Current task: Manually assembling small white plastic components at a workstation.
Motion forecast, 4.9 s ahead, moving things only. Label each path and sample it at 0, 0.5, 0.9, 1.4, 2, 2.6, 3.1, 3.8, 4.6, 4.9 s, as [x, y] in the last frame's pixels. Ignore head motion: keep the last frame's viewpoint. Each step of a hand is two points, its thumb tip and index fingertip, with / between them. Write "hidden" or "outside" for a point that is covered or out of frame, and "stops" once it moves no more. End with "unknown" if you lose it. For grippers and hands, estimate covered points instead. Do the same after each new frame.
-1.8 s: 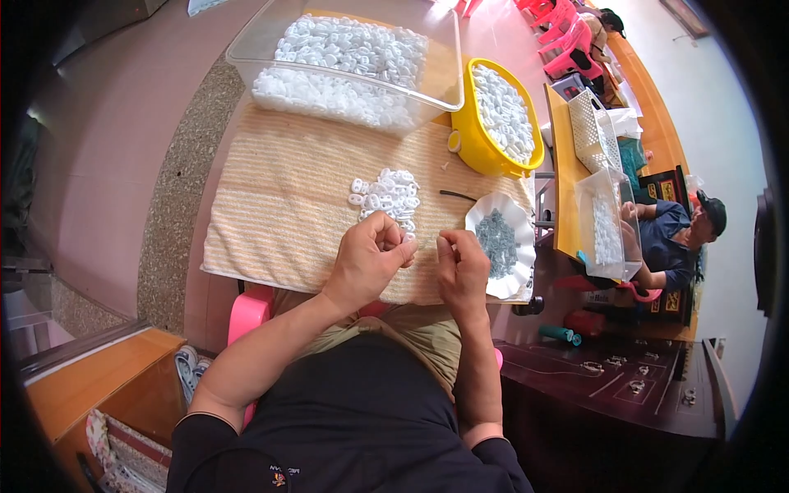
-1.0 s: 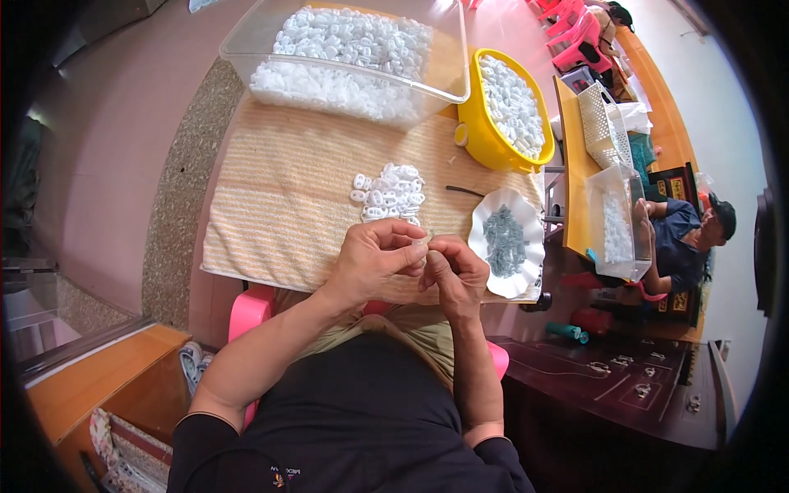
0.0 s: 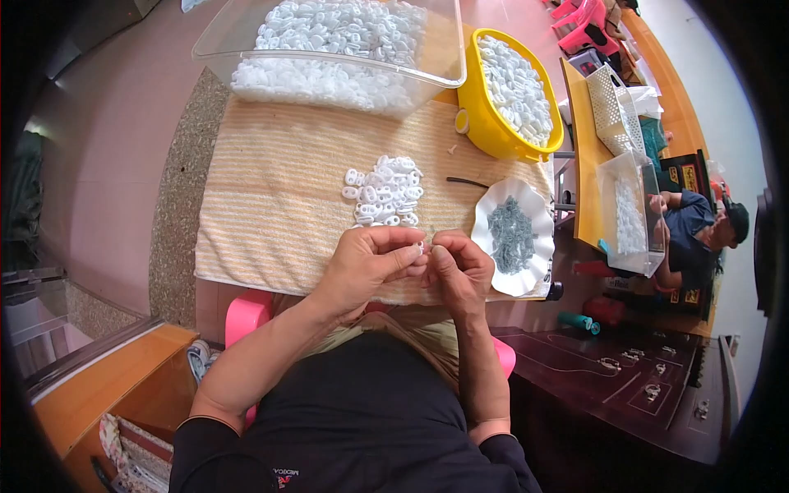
right hand: [437, 247]/[433, 242] [435, 250]/[431, 245] [433, 252]/[430, 247] [431, 253]/[429, 249] [429, 253]/[428, 250] [429, 253]/[426, 253] [427, 253]/[425, 256] [429, 258]/[428, 250] [429, 256]/[427, 250] [426, 258]/[423, 256]

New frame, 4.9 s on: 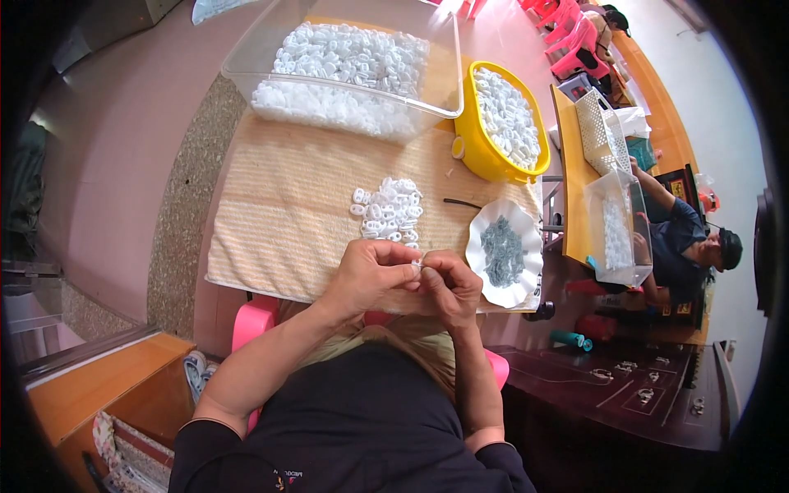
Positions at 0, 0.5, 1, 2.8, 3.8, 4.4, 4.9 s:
small white plastic insert: [417, 264] [397, 233] [392, 227] hidden [404, 241] [406, 247] [407, 252]
white oval two-hole plastic shell: [411, 245] [411, 245] [412, 246] [413, 249] [414, 253] [425, 251] [425, 253]
left hand: [415, 269]/[420, 258] [395, 237]/[399, 226] [390, 229]/[392, 217] unknown
right hand: [424, 271]/[422, 269] [441, 252]/[440, 245] [415, 255]/[420, 246] [416, 257]/[414, 243] [413, 262]/[410, 243] [425, 259]/[423, 243] [424, 262]/[425, 243]

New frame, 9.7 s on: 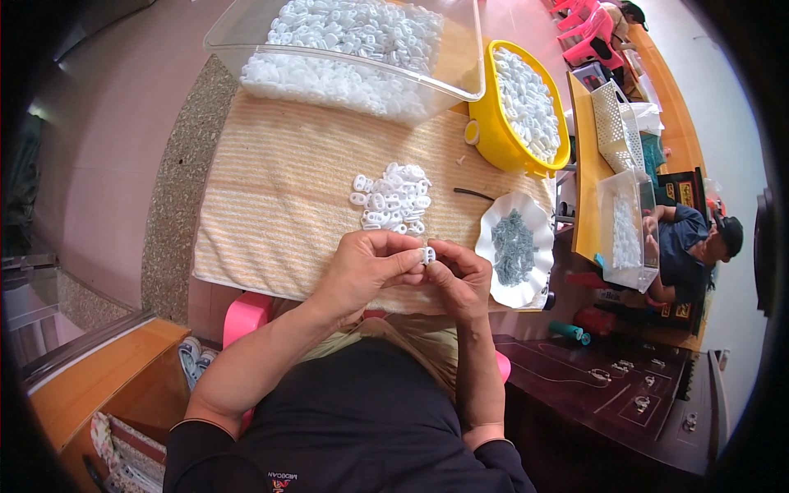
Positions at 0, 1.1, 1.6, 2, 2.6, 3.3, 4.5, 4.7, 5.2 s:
white oval two-hole plastic shell: [428, 255] [435, 264] [435, 267] [433, 263] [523, 188] hidden hidden hidden hidden
left hand: [416, 252]/[422, 248] [425, 261]/[421, 263] [426, 266]/[423, 269] [427, 263]/[426, 265] [423, 257]/[428, 261] [399, 220]/[399, 227] [392, 211]/[392, 218] [388, 210]/[389, 216] [395, 214]/[393, 217]
right hand: [428, 264]/[428, 243] [432, 271]/[432, 253] [430, 276]/[433, 253] [428, 273]/[429, 257] [526, 191]/[526, 184] [447, 245]/[446, 227] [416, 240]/[417, 233] [418, 239]/[419, 232] [427, 229]/[427, 222]

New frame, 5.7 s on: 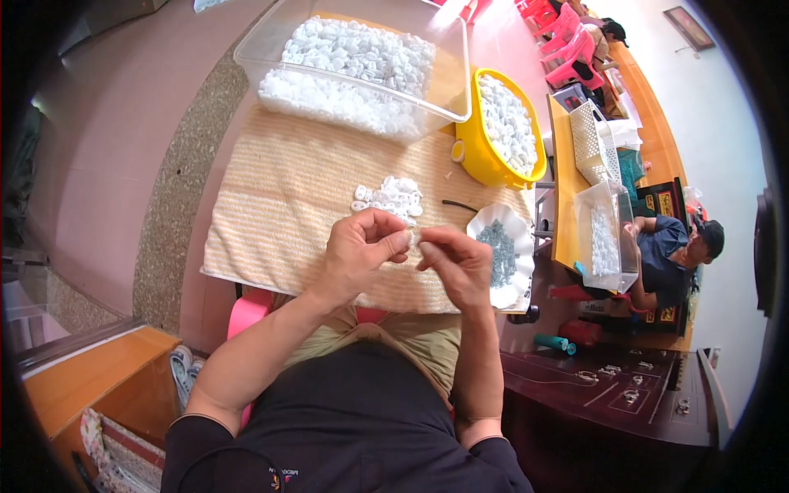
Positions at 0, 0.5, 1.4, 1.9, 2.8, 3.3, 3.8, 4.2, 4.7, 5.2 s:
small white plastic insert: [408, 232] [408, 234] [412, 237] [414, 242] [415, 248] stops
tiny metal spring: hidden hidden [440, 238] [423, 248] [422, 250] stops
left hand: [407, 235]/[405, 230] [406, 237]/[406, 228] [406, 240]/[408, 234] [410, 247]/[412, 236] [412, 251]/[415, 244] [412, 250]/[414, 244] [412, 253]/[415, 246] stops
right hand: [426, 245]/[424, 232] [435, 246]/[434, 238] [442, 241]/[442, 239] [428, 250]/[426, 245] [428, 250]/[422, 246] [430, 249]/[424, 244] [426, 251]/[420, 247] [425, 252]/[420, 253] [424, 252]/[420, 260] [428, 255]/[423, 253]

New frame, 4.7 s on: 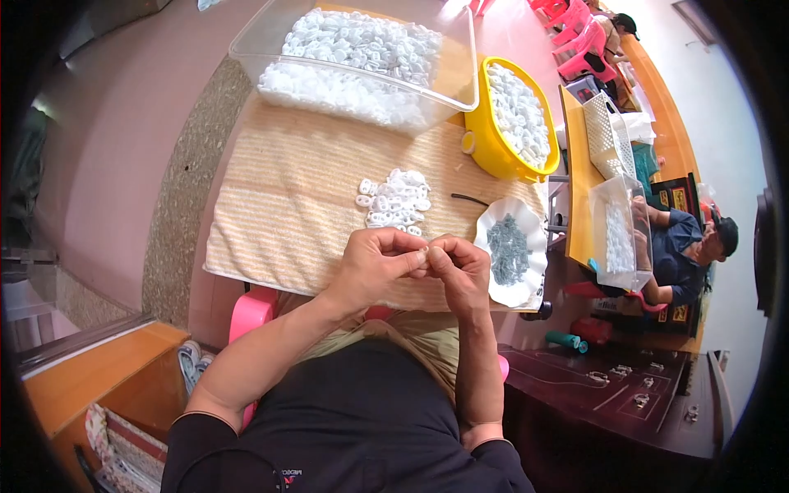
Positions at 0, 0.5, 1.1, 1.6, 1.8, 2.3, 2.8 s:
right hand: [432, 248]/[427, 255] [435, 250]/[431, 248] [436, 249]/[432, 247] [432, 259]/[433, 247] [433, 257]/[433, 247] [432, 255]/[432, 249] [442, 228]/[440, 220]

